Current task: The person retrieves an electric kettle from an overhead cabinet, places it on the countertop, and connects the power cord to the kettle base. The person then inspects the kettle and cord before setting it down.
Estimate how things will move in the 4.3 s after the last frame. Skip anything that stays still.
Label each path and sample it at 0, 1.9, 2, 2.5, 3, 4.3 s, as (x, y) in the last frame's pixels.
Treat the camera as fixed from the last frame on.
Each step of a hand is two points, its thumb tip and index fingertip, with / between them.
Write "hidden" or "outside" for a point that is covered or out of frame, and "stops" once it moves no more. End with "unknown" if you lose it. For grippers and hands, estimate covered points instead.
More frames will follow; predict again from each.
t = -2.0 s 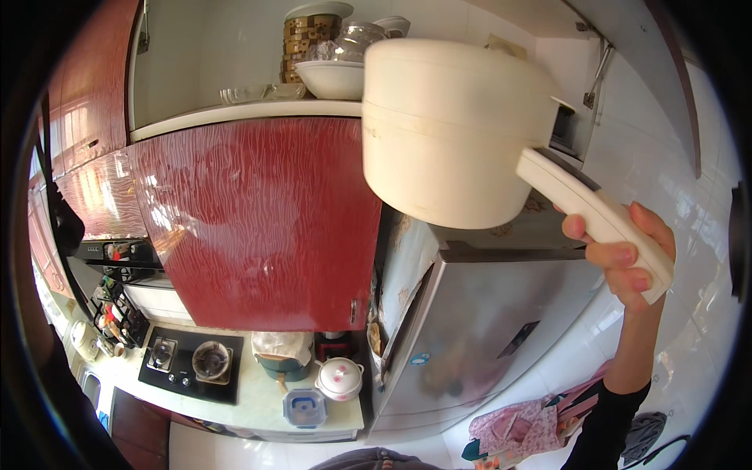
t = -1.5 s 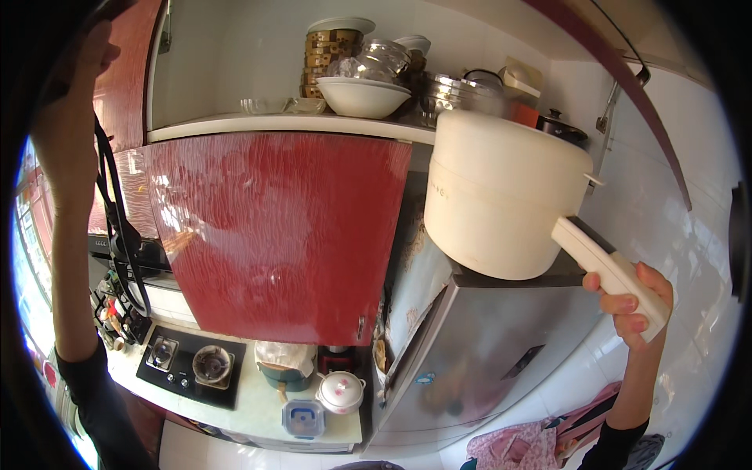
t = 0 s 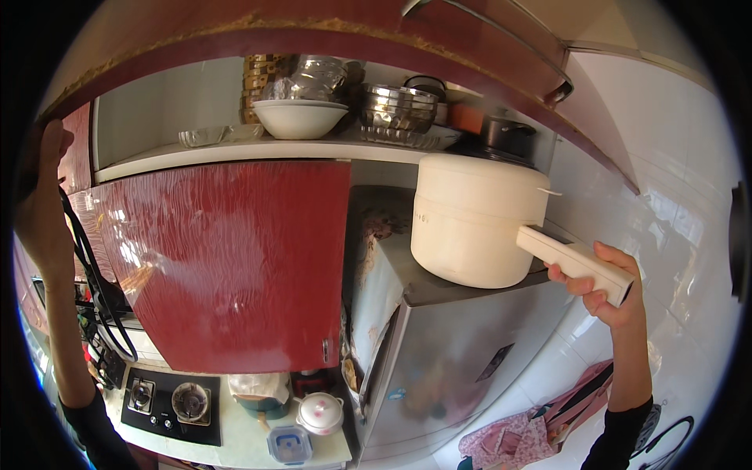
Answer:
black power cord: (96, 282) (123, 273) (124, 272) (146, 275) (341, 396) (545, 294)
red lift-up cabinet door: (341, 23) (322, 80) (324, 81) (318, 80) (337, 70) (339, 56)
left hand: (54, 155)/(52, 134) (108, 173)/(100, 172) (107, 173)/(100, 172) (136, 204)/(142, 199) (390, 385)/(391, 337) (571, 226)/(565, 238)
right hand: (599, 237)/(553, 252) (447, 108)/(453, 100) (447, 107)/(453, 99) (455, 103)/(458, 93) (447, 97)/(453, 89) (467, 78)/(471, 78)

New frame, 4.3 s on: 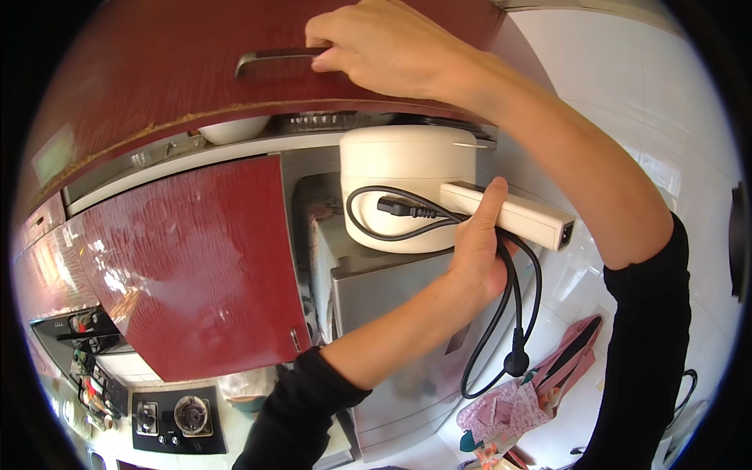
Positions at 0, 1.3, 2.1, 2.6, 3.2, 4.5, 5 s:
cream electric pot with long handle: (405, 211) (291, 233) (127, 346) (142, 345) (175, 350) (245, 401) (234, 421)
cream domed lid with window: (408, 149) (278, 154) (86, 282) (104, 270) (142, 283) (226, 380) (214, 406)
black power cord: (482, 253) (356, 299) (188, 400) (157, 400) (185, 401) (286, 458) outside
red lift-up cabinet door: (235, 65) (164, 79) (191, 102) (194, 119) (239, 154) stops
left hand: (497, 178)/(498, 192) (390, 224)/(403, 227) (191, 361)/(199, 346) (192, 392)/(202, 363) (234, 401)/(240, 378) (333, 446)/(326, 431) (326, 461)/(326, 447)
right hand: (336, 54)/(345, 52) (338, 51)/(341, 44) (300, 124)/(307, 117) (295, 129)/(302, 123) (300, 136)/(293, 119) (304, 449)/(294, 439) (294, 454)/(283, 445)

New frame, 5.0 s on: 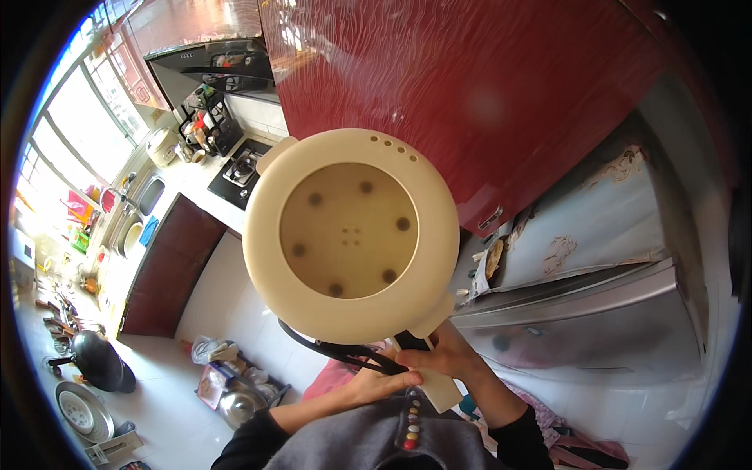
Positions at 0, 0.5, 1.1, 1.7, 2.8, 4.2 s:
cream electric pot with long handle: (355, 258) (352, 270) (341, 318) (331, 333) (349, 326) (313, 262)
cream domed lid with window: (350, 233) (350, 254) (338, 315) (322, 334) (323, 334) (312, 257)
black power cord: (350, 352) (259, 352) (227, 296) (228, 335) (239, 320) (268, 324)
left hand: (418, 384)/(423, 356) (317, 343)/(327, 351) (261, 297)/(274, 296) (263, 336)/(273, 333) (274, 332)/(281, 329) (286, 325)/(289, 324)
right hand: (398, 359)/(390, 331) (404, 369)/(399, 320) (397, 384)/(388, 359) (386, 388)/(375, 368) (393, 379)/(381, 355) (331, 302)/(333, 296)

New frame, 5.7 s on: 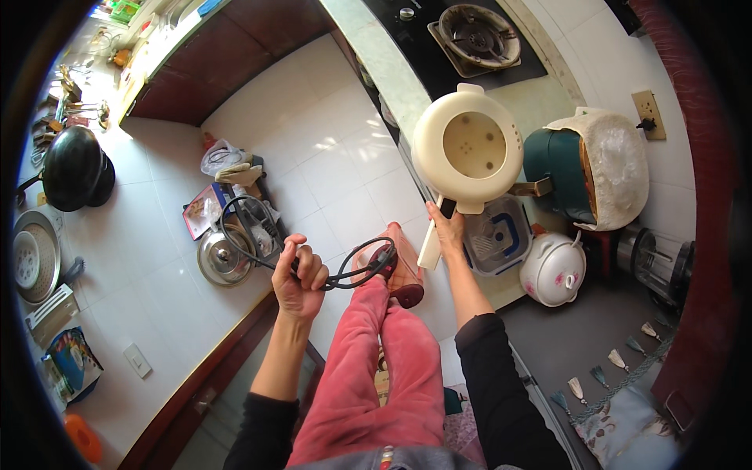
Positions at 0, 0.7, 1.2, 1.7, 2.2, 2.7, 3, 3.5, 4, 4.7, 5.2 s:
black power cord: (300, 258) (311, 275) (356, 299) (387, 304) (395, 286) (387, 268) (385, 262) (380, 264) (372, 266) stops
left hand: (288, 242)/(301, 238) (308, 257)/(326, 241) (351, 299)/(363, 297) (381, 312)/(377, 291) (419, 323)/(413, 273) (405, 278)/(403, 266) (401, 261)/(402, 260) (399, 267)/(396, 260) (391, 271)/(386, 263) (390, 271)/(385, 268) (389, 275)/(379, 267)
right hand: (425, 202)/(438, 200) (411, 291)/(417, 268) (412, 305)/(396, 294) (401, 310)/(393, 299) (397, 312)/(398, 286) (388, 306)/(400, 268) (450, 243)/(446, 235) (467, 202)/(467, 197) (468, 207)/(468, 198) (503, 186)/(483, 179) (502, 179)/(487, 172)

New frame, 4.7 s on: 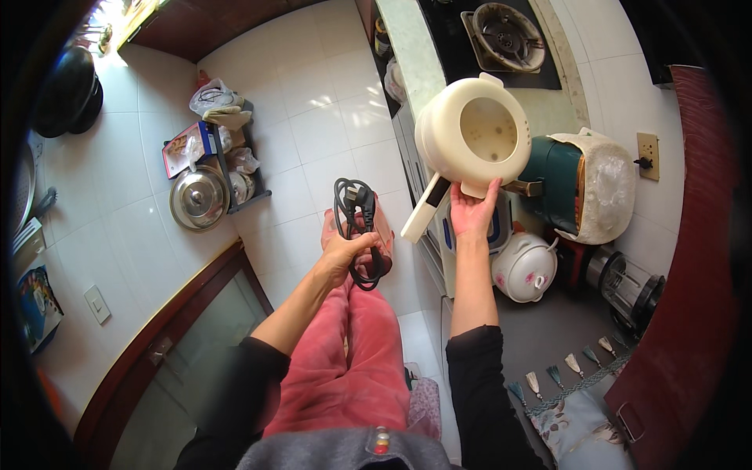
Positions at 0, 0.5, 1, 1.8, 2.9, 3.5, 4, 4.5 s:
cream domed lid with window: (483, 132) (484, 129) (488, 129) (506, 161) (457, 312) (454, 318) (447, 319) (440, 320)
black power cord: (358, 229) (357, 231) (357, 233) (355, 231) (446, 75) (467, 95) (449, 114) (452, 134)
left hand: (377, 236)/(371, 233) (375, 240)/(366, 231) (374, 239)/(366, 227) (371, 239)/(363, 228) (499, 75)/(486, 66) (496, 103)/(488, 79) (466, 124)/(465, 104) (463, 143)/(457, 130)
right hand: (501, 178)/(480, 168) (501, 172)/(485, 162) (510, 169)/(494, 161) (520, 216)/(507, 204) (451, 358)/(442, 338) (443, 365)/(437, 346) unknown

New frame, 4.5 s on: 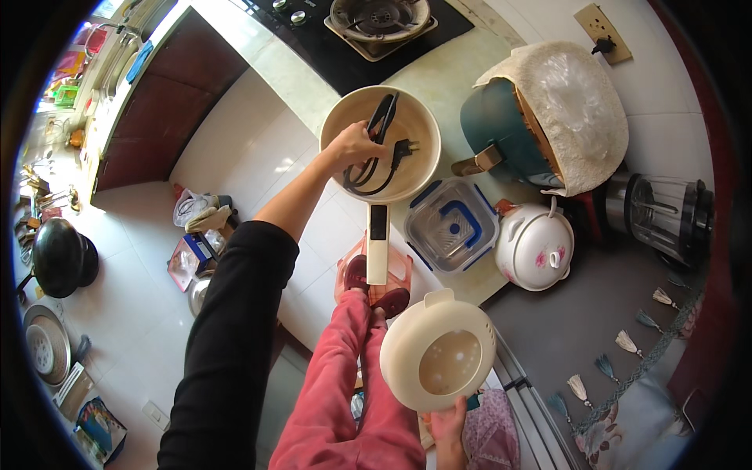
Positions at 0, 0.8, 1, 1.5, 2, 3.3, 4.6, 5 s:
cream domed lid with window: (441, 355) (439, 354) (444, 350) (445, 283) (414, 150) (390, 135) stops
left hand: (385, 153)/(376, 141) (388, 138)/(358, 107) (378, 147)/(359, 110) (345, 223)/(345, 194) (332, 202)/(344, 190) (364, 190)/(358, 178) (359, 177)/(352, 177) (358, 179)/(351, 180)
right hand: (462, 399)/(449, 379) (462, 398)/(448, 378) (466, 393)/(452, 373) (475, 340)/(461, 311) (453, 208)/(442, 191) (435, 168)/(428, 163) (429, 169)/(428, 170) (426, 171)/(423, 174)

